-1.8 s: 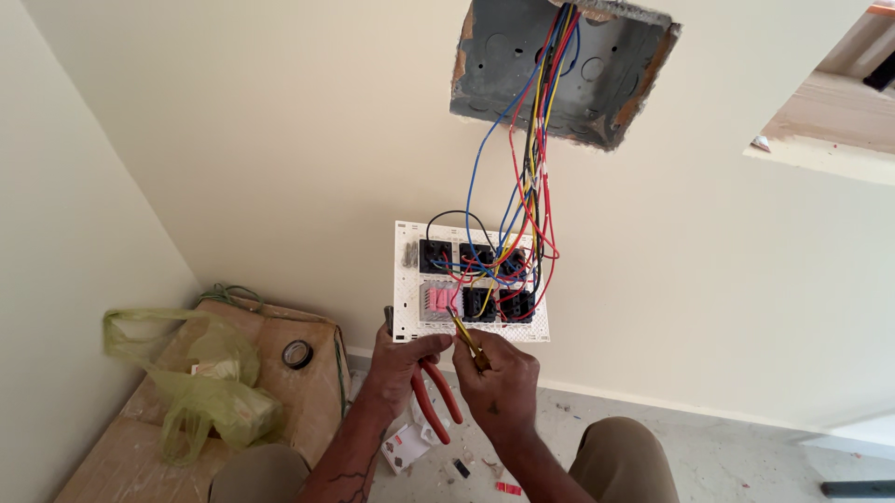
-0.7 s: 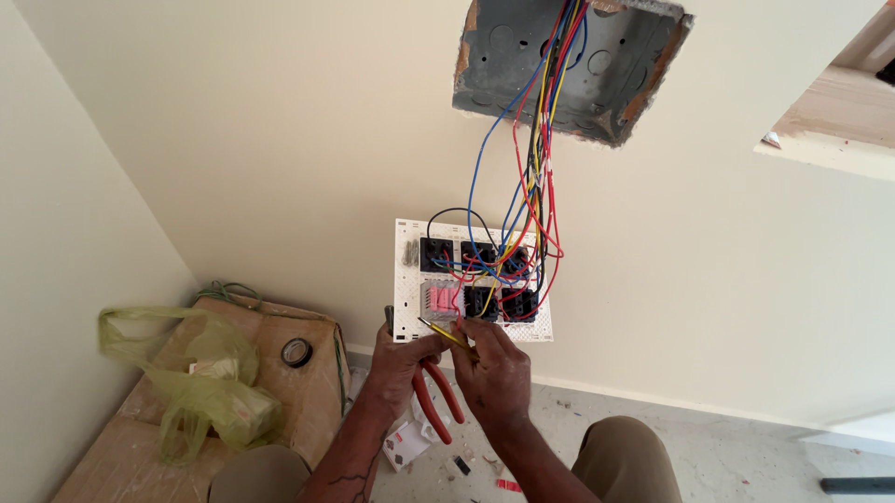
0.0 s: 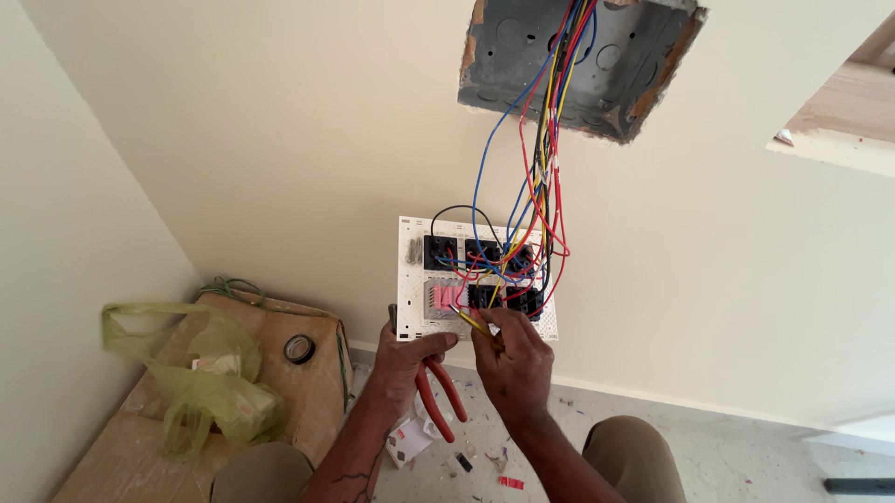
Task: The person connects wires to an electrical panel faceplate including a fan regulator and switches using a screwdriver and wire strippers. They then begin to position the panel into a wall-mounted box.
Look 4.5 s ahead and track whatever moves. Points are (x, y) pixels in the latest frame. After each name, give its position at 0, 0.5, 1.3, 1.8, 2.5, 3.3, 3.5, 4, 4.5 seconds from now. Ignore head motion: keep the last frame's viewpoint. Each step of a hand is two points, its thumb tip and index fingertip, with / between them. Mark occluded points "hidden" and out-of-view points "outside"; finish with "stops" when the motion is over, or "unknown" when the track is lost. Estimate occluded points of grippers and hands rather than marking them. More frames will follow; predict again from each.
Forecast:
yellow screwdriver: (480, 328) (464, 329) (451, 335) (450, 324) (449, 316) (563, 318) (541, 303) (525, 278) (505, 284)
right hand: (475, 325)/(485, 315) (468, 319)/(479, 315) (465, 325)/(474, 317) (469, 320)/(470, 304) (473, 311)/(486, 306) (563, 329)/(573, 312) (539, 310)/(544, 300) (529, 279)/(549, 276) (508, 297)/(512, 264)

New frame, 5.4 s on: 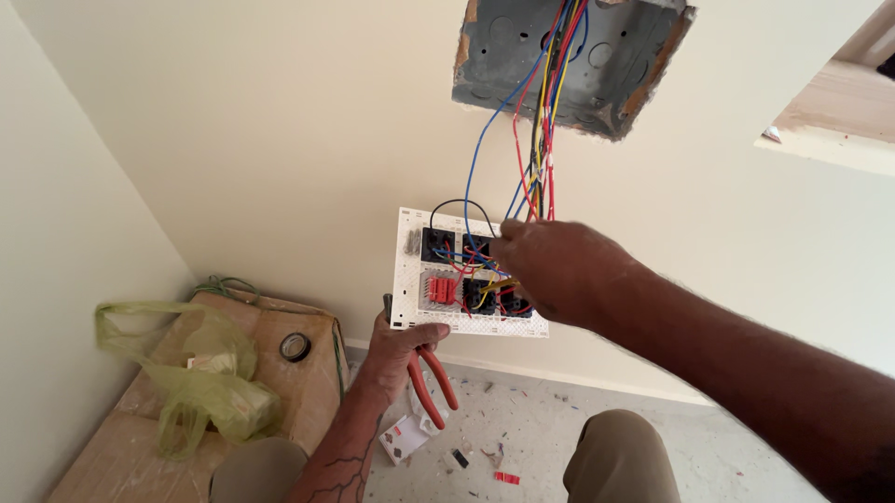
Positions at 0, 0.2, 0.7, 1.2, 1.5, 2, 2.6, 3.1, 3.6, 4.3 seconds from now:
right hand: (503, 294)/(499, 262) (502, 298)/(527, 283) (506, 287)/(527, 274) (519, 293)/(516, 265) (503, 299)/(504, 264) (518, 289)/(521, 269) (508, 295)/(500, 261) (514, 292)/(527, 278) (519, 296)/(529, 282) (526, 287)/(531, 282)

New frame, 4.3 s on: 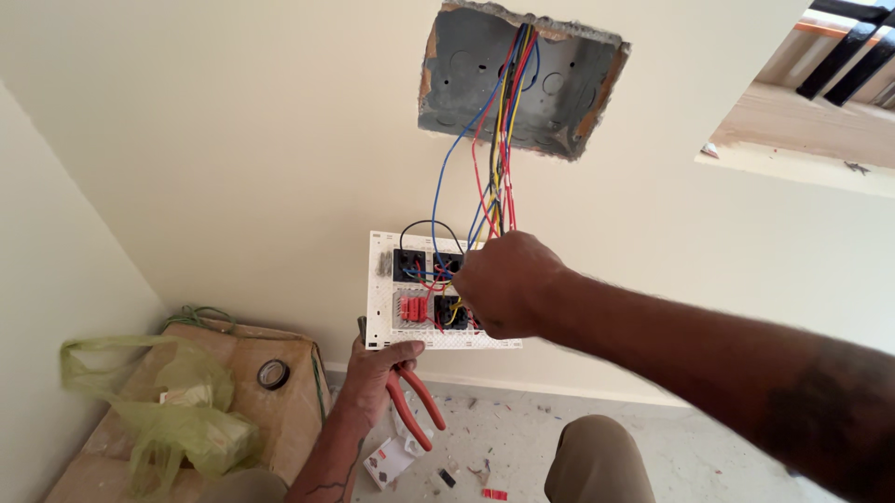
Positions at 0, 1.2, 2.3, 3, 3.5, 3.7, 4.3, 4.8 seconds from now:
white switch panel faceplate: (443, 291) (443, 301) (438, 298) (467, 316) stops
yellow screwdriver: hidden (421, 377) (379, 254) (433, 300) (449, 318) (449, 317) (447, 326) (437, 336)
red-handled pliers: (397, 380) (408, 424) (431, 421) (469, 361) (476, 360) (476, 362) (473, 369) (471, 372)
left hand: (417, 346)/(406, 336) (396, 352)/(418, 360) (408, 263)/(403, 266) (446, 314)/(443, 318) (454, 328)/(447, 330) (452, 330)/(446, 327) (466, 372)/(427, 353) (442, 347)/(420, 351)
right hand: (495, 303)/(500, 298) (422, 391)/(428, 364) (435, 469)/(418, 430) (465, 387)/(457, 367) (473, 381)/(469, 363) (474, 384)/(470, 364) (470, 391)/(467, 388) (470, 391)/(463, 393)

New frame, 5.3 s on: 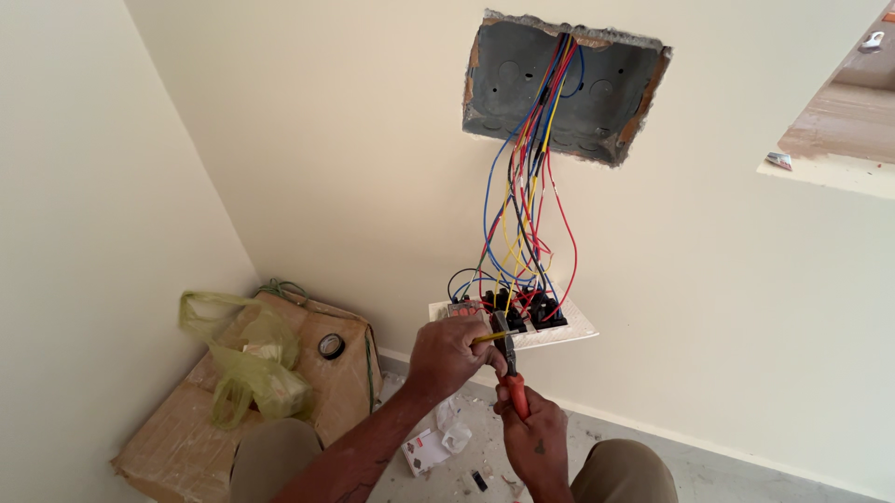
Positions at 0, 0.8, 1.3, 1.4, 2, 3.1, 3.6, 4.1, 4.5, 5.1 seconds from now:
white switch panel faceplate: (513, 319) (514, 319) (501, 312) (501, 311) (487, 308) (498, 291) (495, 283) (495, 284) (495, 289) (490, 307)
yellow screwdriver: (485, 338) (472, 335) (458, 319) (455, 313) (396, 336) (415, 335) (403, 315) (397, 338) (404, 342) (394, 348)
red-handled pliers: (513, 379) (514, 390) (588, 353) (614, 344) (578, 345) (585, 352) (573, 351) (572, 352) (576, 355) (574, 362)
left hand: (486, 347)/(464, 350) (493, 335)/(464, 344) (479, 329)/(452, 328) (473, 328)/(449, 323) (423, 306)/(419, 317) (432, 322)/(433, 317) (433, 309)/(435, 311) (421, 319)/(423, 334) (430, 322)/(429, 337) (421, 328)/(422, 335)
right hand: (506, 399)/(500, 396) (501, 389)/(482, 396) (560, 361)/(581, 342) (582, 333)/(605, 324) (550, 338)/(566, 327) (554, 344)/(569, 335) (545, 345)/(563, 334) (544, 350)/(561, 337) (551, 350)/(564, 339) (553, 353)/(568, 342)

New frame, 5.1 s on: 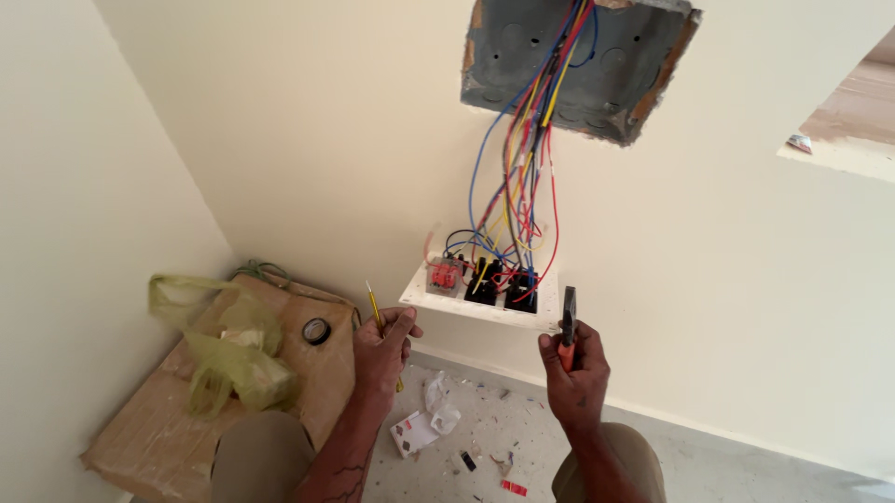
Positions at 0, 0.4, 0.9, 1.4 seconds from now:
yellow screwdriver: (382, 333) (404, 360) (437, 413) (464, 452)
red-handled pliers: (568, 347) (557, 357) (465, 408) (454, 404)
left hand: (410, 312)/(411, 319) (421, 330)/(426, 342) (443, 364)/(452, 383) (447, 367)/(470, 393)
right hand: (546, 337)/(562, 326) (531, 346)/(550, 333) (448, 424)/(459, 390) (457, 410)/(457, 380)

